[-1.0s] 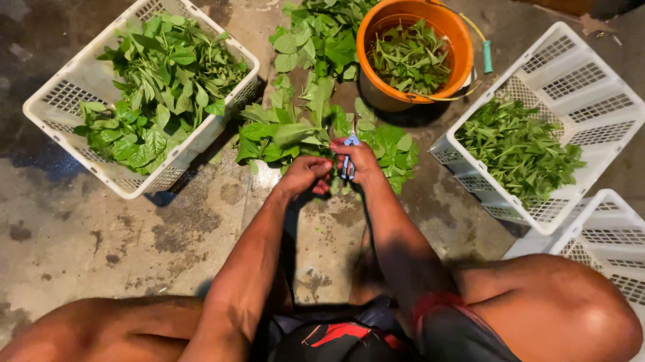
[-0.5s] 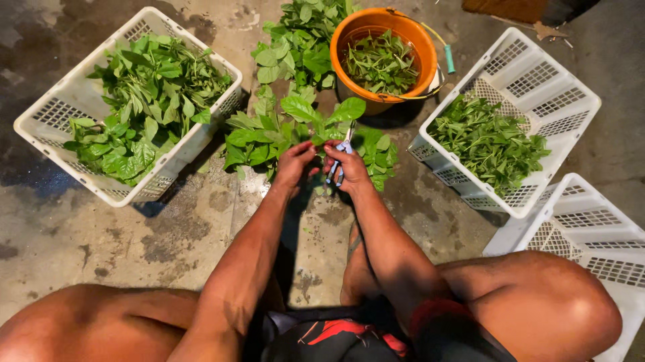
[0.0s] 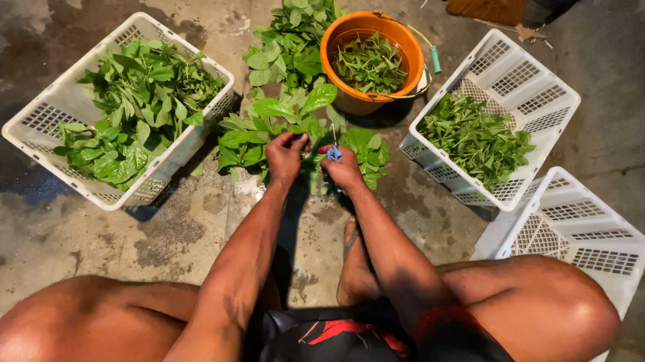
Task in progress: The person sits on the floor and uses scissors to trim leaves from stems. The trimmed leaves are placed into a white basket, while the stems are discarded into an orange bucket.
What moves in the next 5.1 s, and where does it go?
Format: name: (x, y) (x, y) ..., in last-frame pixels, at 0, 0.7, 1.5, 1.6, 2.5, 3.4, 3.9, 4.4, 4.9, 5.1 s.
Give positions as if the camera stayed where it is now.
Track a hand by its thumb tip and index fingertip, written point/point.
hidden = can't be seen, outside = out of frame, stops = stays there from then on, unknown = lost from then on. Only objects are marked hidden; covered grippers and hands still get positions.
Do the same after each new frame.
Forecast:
blue-handled scissors: (334, 152) (335, 146) (348, 146) (347, 145) (356, 153) (320, 134) (306, 121) (343, 119) (352, 125) (357, 127)
leafy green sprig with broad leaves: (299, 114) (309, 120) (324, 135) (326, 138) (325, 148) hidden hidden hidden hidden hidden
leafy green sprig: hidden hidden hidden hidden hidden hidden (286, 129) (310, 124) (318, 122) (312, 112)
left hand: (306, 138)/(305, 138) (306, 140)/(307, 135) (307, 149)/(304, 144) (309, 150)/(306, 145) (313, 164)/(317, 158) (313, 178)/(307, 165) (322, 175)/(322, 168) (319, 149)/(324, 149) (313, 143)/(315, 140) (307, 136)/(310, 132)
right hand: (322, 161)/(320, 152) (327, 161)/(331, 151) (354, 166)/(348, 146) (351, 166)/(348, 148) (350, 167)/(346, 163) (310, 141)/(311, 133) (299, 132)/(299, 128) (337, 128)/(331, 122) (343, 137)/(339, 130) (347, 141)/(343, 133)

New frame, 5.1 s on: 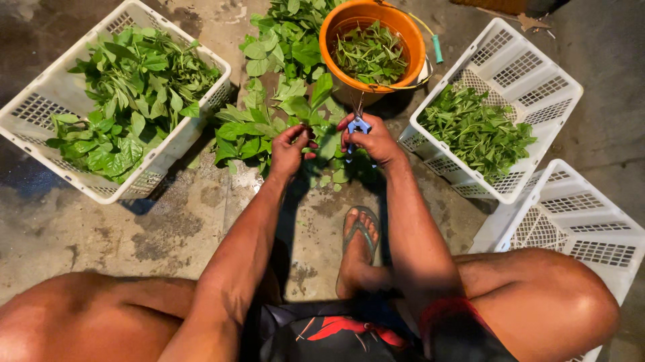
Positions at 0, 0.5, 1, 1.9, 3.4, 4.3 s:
blue-handled scissors: (358, 124) (336, 137) (344, 134) (355, 129) (352, 145) (311, 132)
leafy green sprig: (311, 109) (315, 112) (326, 120) (321, 127) (323, 149) hidden
left hand: (307, 133)/(309, 129) (307, 134)/(308, 127) (312, 139)/(313, 134) (310, 140)/(311, 137) (313, 168)/(314, 173) (312, 187)/(313, 179)
right hand: (347, 139)/(343, 130) (334, 149)/(335, 143) (338, 144)/(346, 142) (345, 142)/(356, 139) (338, 155)/(338, 156) (307, 141)/(308, 134)

